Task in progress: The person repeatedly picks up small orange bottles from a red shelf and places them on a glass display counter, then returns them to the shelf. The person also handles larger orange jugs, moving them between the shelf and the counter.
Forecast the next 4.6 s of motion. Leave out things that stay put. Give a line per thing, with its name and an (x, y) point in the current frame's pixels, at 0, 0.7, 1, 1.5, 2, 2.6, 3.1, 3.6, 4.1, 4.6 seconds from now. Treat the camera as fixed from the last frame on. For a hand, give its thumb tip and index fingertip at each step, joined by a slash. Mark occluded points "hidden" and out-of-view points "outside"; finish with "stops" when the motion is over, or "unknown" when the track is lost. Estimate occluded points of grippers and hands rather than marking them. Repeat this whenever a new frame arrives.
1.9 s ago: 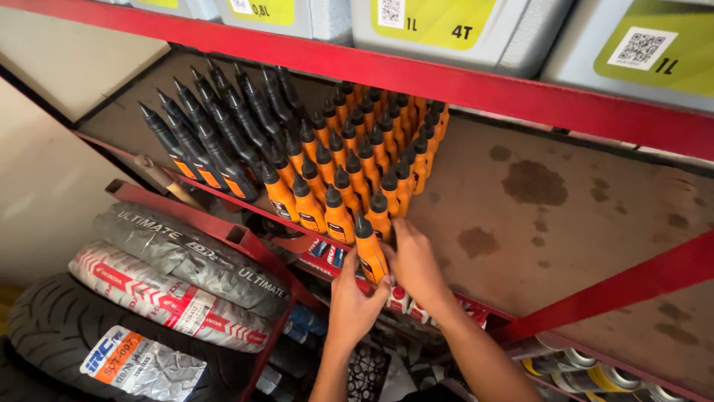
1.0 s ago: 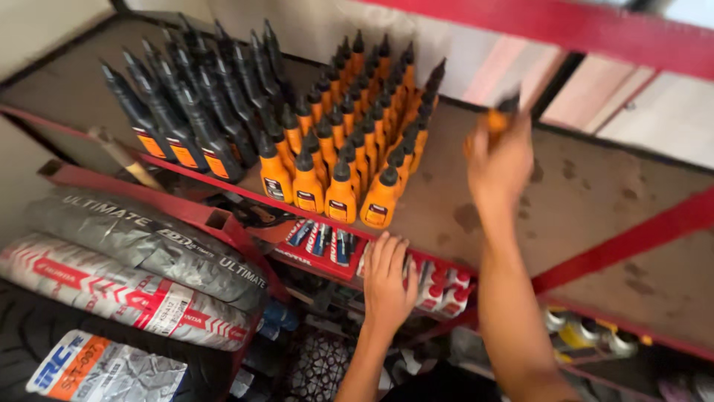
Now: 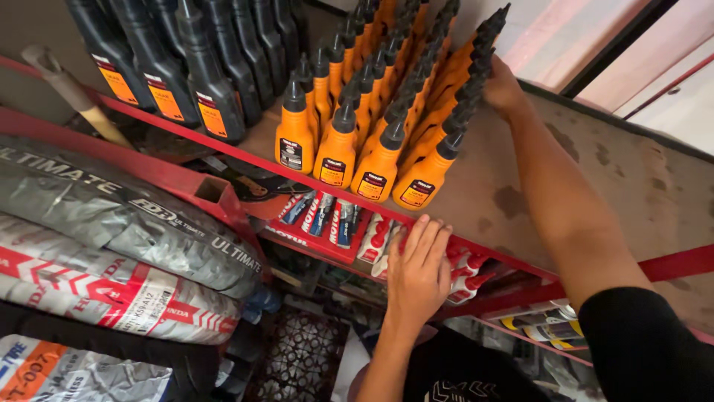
small orange bottle with black nozzle: (482, 47) (493, 31) (500, 25) (557, 33) (557, 33) (557, 33) hidden hidden hidden hidden
left hand: (442, 255)/(446, 227) (449, 254)/(452, 226) (452, 255)/(456, 226) (457, 265)/(464, 233) (406, 345)/(384, 313) (408, 396)/(363, 365) (402, 401)/(370, 371) outside outside outside
right hand: (458, 72)/(460, 44) (452, 64)/(456, 36) (460, 64)/(465, 34) (535, 69)/(546, 61) (444, 200)/(468, 172) (441, 207)/(463, 178) (404, 304)/(401, 286) (342, 382)/(328, 383) outside outside

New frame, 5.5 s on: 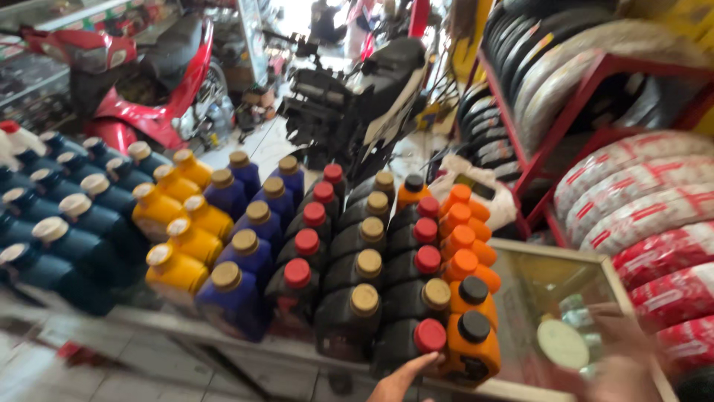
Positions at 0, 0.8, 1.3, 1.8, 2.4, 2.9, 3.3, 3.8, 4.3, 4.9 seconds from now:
amber oil jug with black cap and black label: (473, 346) (473, 346) (473, 346) (473, 346) (473, 346) (465, 350) (469, 357) (458, 374) outside outside
left hand: (432, 399)/(432, 356) outside/(431, 354) (451, 379)/(459, 332) (484, 317)/(485, 268) (456, 294)/(457, 258) (459, 299)/(459, 263) (455, 295)/(456, 262) (427, 329)/(436, 309) outside outside

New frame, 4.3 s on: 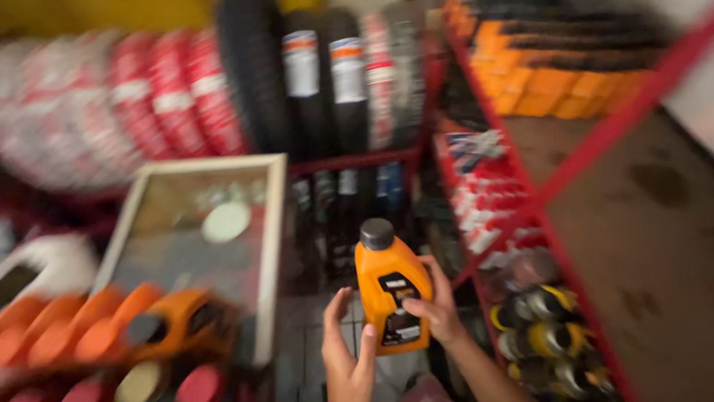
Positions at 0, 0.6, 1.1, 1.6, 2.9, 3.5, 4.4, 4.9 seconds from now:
amber oil jug with black cap and black label: (393, 293) (612, 316) (603, 251) (572, 201) (588, 206) (686, 214) outside outside
left hand: (371, 327)/(346, 296) (588, 335)/(588, 269) (521, 198)/(531, 182) (538, 176)/(558, 180) (539, 201)/(543, 215) (545, 183)/(569, 184) (480, 197)/(482, 185) (356, 286)/(349, 274)
right hand: (406, 304)/(408, 266) (583, 357)/(635, 341) (574, 272)/(641, 288) (539, 224)/(603, 228) (552, 241)/(609, 237) (654, 229)/outside (491, 234)/(486, 231) (360, 247)/(349, 244)

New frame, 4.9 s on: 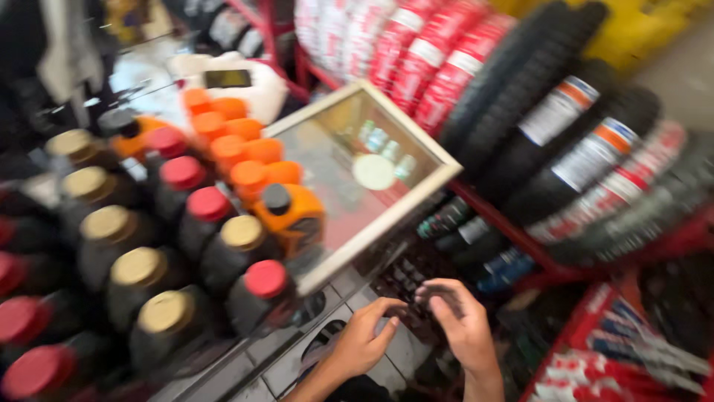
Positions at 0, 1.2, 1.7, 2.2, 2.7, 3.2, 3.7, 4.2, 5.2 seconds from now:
orange oil jug with orange cap and white label: (214, 109) (214, 109) (211, 97) (275, 95) (499, 233) outside outside outside outside
left hand: (399, 321)/(405, 306) (378, 274)/(382, 265) unknown
right hand: (435, 300)/(429, 287) (250, 123)/(247, 96) (223, 106)/(215, 87) (275, 111)/(279, 88) (500, 249)/(515, 231) outside outside outside outside

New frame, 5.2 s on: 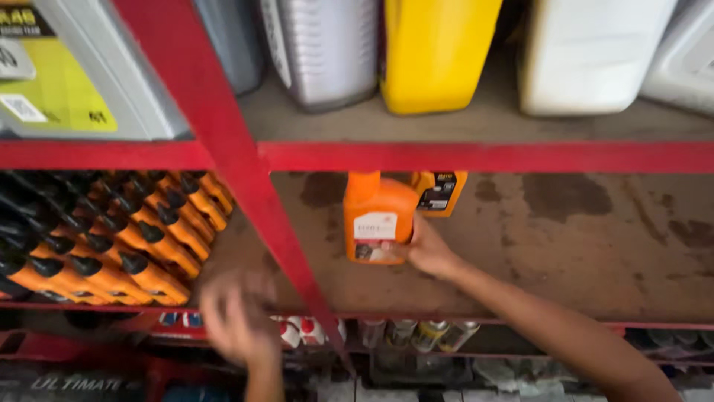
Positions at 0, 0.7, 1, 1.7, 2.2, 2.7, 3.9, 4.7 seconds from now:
amber oil jug with black cap and black label: (440, 192) (440, 192) (440, 192) (439, 185) (437, 176) (441, 171) stops
orange oil jug with orange cap and white label: (378, 220) (365, 189) (371, 187) (372, 181) (377, 170) stops
left hand: (239, 291)/(236, 278) (357, 218)/(343, 182) (366, 222)/(351, 182) (371, 204)/(353, 164) (369, 209)/(351, 184) (371, 210)/(349, 160) outside outside
right hand: (382, 245)/(381, 213) (369, 221)/(380, 184) (437, 191)/(477, 158) (443, 201)/(453, 158) (441, 203)/(446, 176) (455, 212)/(466, 170) outside unknown

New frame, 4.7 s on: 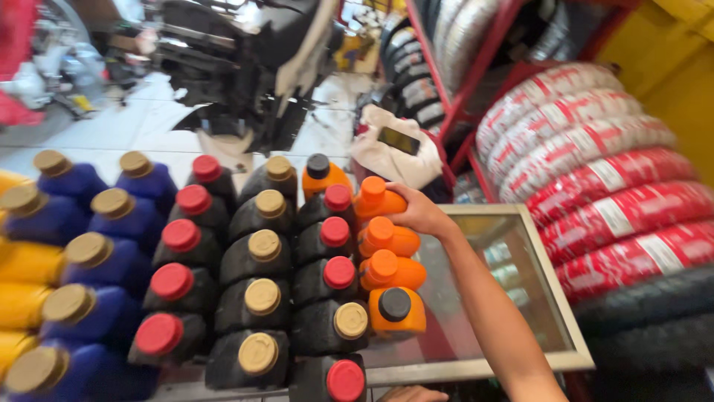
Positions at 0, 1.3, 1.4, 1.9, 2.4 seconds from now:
orange oil jug with orange cap and white label: (380, 200) outside outside outside hidden
left hand: outside/(452, 395) outside outside outside unknown
right hand: (382, 218)/(380, 188) outside outside unknown

